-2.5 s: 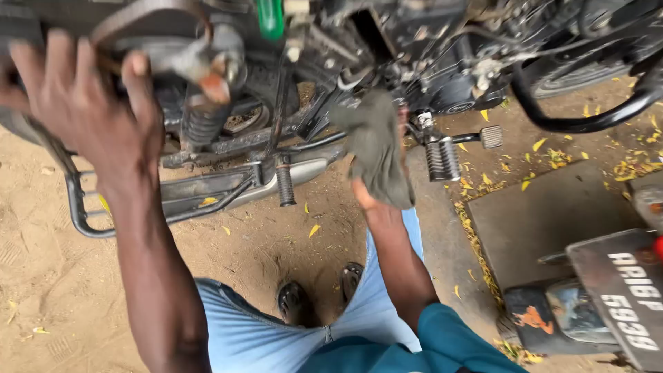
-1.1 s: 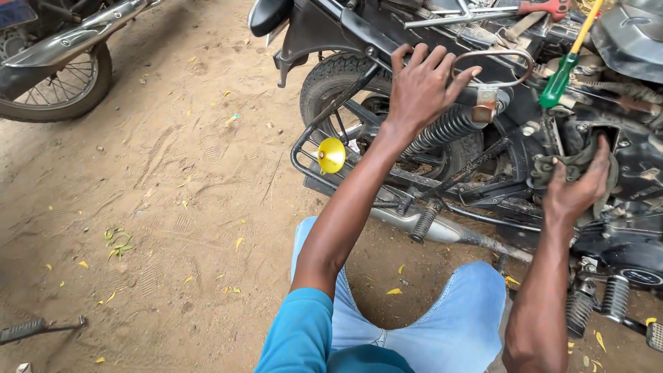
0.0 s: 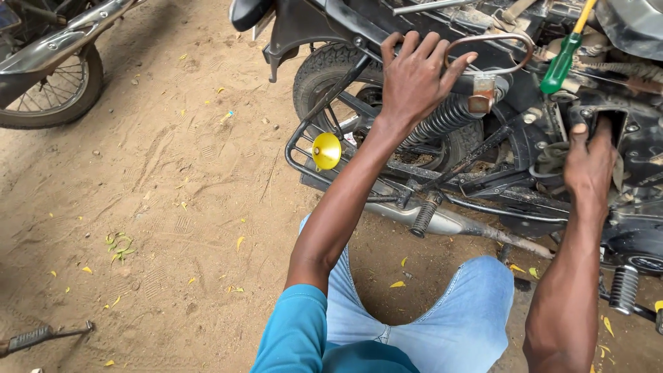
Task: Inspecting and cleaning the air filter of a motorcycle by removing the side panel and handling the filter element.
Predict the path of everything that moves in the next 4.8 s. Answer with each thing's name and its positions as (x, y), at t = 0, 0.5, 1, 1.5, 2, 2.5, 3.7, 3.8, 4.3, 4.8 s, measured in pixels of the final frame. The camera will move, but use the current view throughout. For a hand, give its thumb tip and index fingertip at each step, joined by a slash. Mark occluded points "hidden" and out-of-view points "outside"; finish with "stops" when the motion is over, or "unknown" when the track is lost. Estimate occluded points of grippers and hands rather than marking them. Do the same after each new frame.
grey-green cloth rag: (572, 164) (595, 158) (596, 181) (593, 176) (571, 180) (552, 189) (549, 199) (542, 202) (542, 208) (564, 147)
left hand: (471, 60)/(444, 51) (460, 59)/(448, 51) (463, 61)/(449, 48) (463, 57)/(441, 57) (454, 56)/(435, 51) (451, 48)/(439, 39) (428, 32)/(419, 38) (432, 35)/(423, 39) (451, 45)/(434, 39) (443, 49)/(430, 35)
right hand: (574, 116)/(604, 117) (556, 123)/(585, 117) (556, 127)/(592, 127) (552, 142)/(588, 129) (593, 185)/(611, 187) (581, 207)/(572, 193) (578, 223)/(585, 200) (569, 219)/(567, 196) (568, 211)/(560, 209) (562, 149)/(603, 136)

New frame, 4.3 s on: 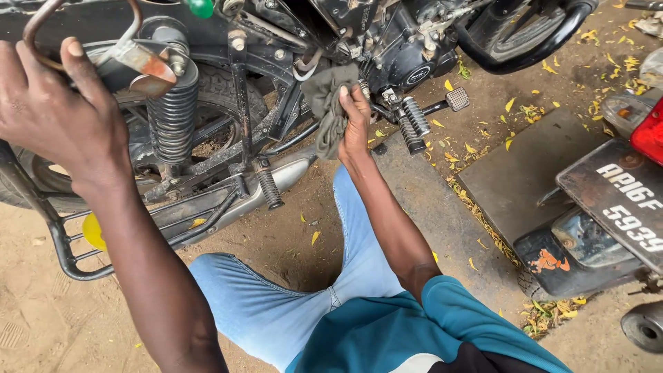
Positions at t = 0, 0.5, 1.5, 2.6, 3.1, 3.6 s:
grey-green cloth rag: (329, 104) (293, 46) (305, 76) hidden (313, 75) (315, 74)
left hand: (73, 64)/(55, 70) (74, 72)/(50, 66) (86, 56)/(52, 39) (115, 49)/(75, 56) (128, 44)/(99, 60) (129, 38)/(97, 49)
right hand: (343, 90)/(340, 93) (293, 49)/(306, 13) (268, 27)/outside (286, 11)/outside (292, 4)/outside (291, 1)/outside

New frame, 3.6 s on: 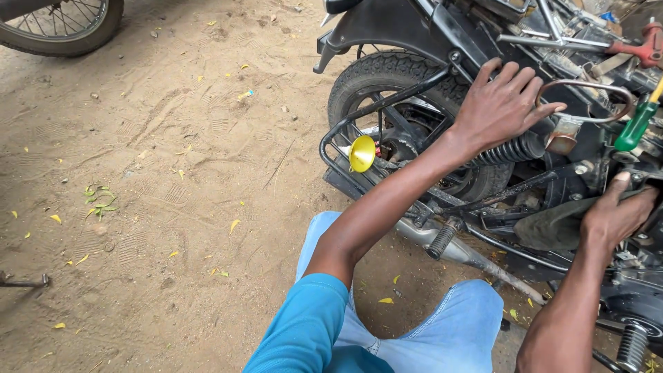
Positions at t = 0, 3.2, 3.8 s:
grey-green cloth rag: (557, 226) (557, 194) (577, 184)
left hand: (558, 107)/(526, 88) (570, 83)/(544, 52) (561, 82)/(528, 65)
right hand: (619, 183)/(641, 180) (596, 190)/(595, 187) (620, 174)/(648, 159)

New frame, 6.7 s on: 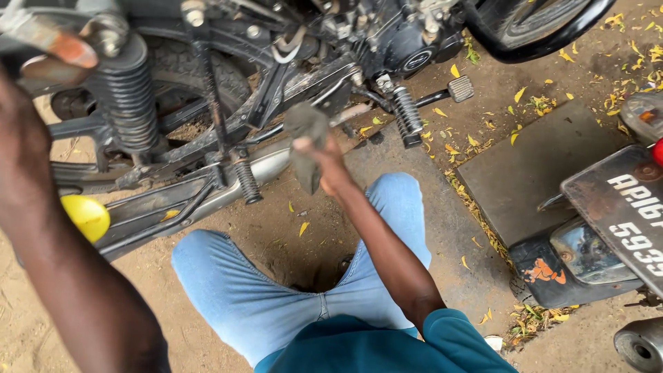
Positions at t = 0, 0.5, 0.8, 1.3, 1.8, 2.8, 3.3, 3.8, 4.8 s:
grey-green cloth rag: (308, 140) (294, 149) (300, 140) (307, 59) (296, 40) (280, 62) (234, 31) (232, 23) (247, 40)
right hand: (314, 134)/(299, 113) (300, 145)/(297, 115) (303, 127)/(312, 110) (314, 91)/(304, 90) (327, 37)/(308, 30) (293, 59)/(281, 33) (258, 3)/outside (240, 24)/outside outside

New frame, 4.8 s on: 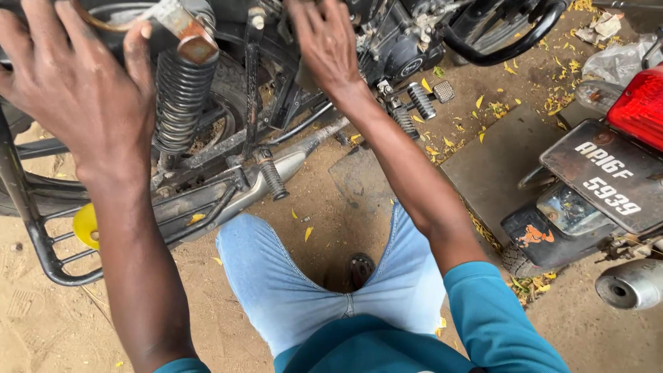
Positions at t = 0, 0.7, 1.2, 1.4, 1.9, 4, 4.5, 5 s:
grey-green cloth rag: (302, 54) (286, 56) (358, 56) (369, 47) hidden (352, 40) (346, 58) (328, 51)
left hand: (134, 73)/(85, 68) (136, 73)/(89, 67) (140, 71)/(96, 63) (138, 63)/(92, 54) (139, 65)/(92, 55) (135, 72)/(80, 54) (134, 68)/(74, 32) (133, 60)/(72, 38)
right hand: (311, 20)/outside (307, 52)/(283, 22) (386, 31)/(395, 15) (396, 11)/(403, 1) unknown

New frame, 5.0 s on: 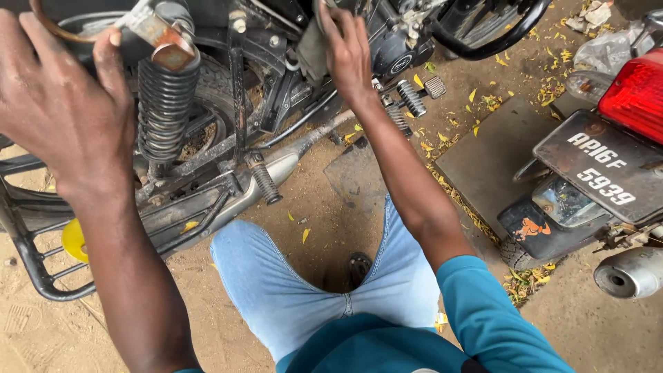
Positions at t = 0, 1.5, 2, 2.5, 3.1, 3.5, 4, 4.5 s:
grey-green cloth rag: (314, 47) (330, 57) (330, 91) (331, 60) (328, 64) (328, 69) (325, 63) (317, 56)
right hand: (336, 29)/(323, 3) (334, 50)/(348, 17) (353, 53)/(357, 51) (341, 18)/(350, 4) (338, 22)/(336, 6) (344, 40)/(343, 29) (332, 6)/outside (320, 14)/(328, 2)

